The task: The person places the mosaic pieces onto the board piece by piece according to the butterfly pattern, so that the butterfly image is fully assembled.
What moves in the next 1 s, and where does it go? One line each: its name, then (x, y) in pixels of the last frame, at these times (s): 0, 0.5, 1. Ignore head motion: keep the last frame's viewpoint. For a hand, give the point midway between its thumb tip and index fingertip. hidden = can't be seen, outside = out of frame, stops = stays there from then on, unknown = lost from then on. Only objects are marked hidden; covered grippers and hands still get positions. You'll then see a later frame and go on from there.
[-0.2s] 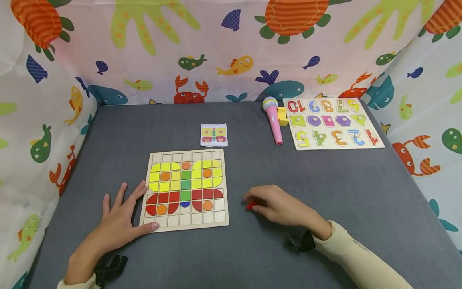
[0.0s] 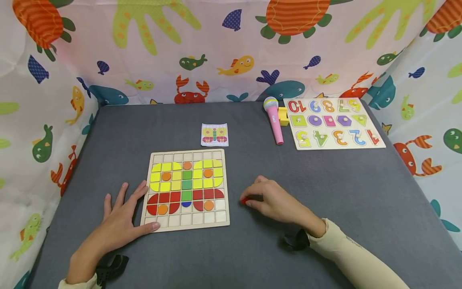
red mosaic piece: (245, 201) (223, 196) (218, 203)
right hand: (245, 202) (226, 196) (223, 200)

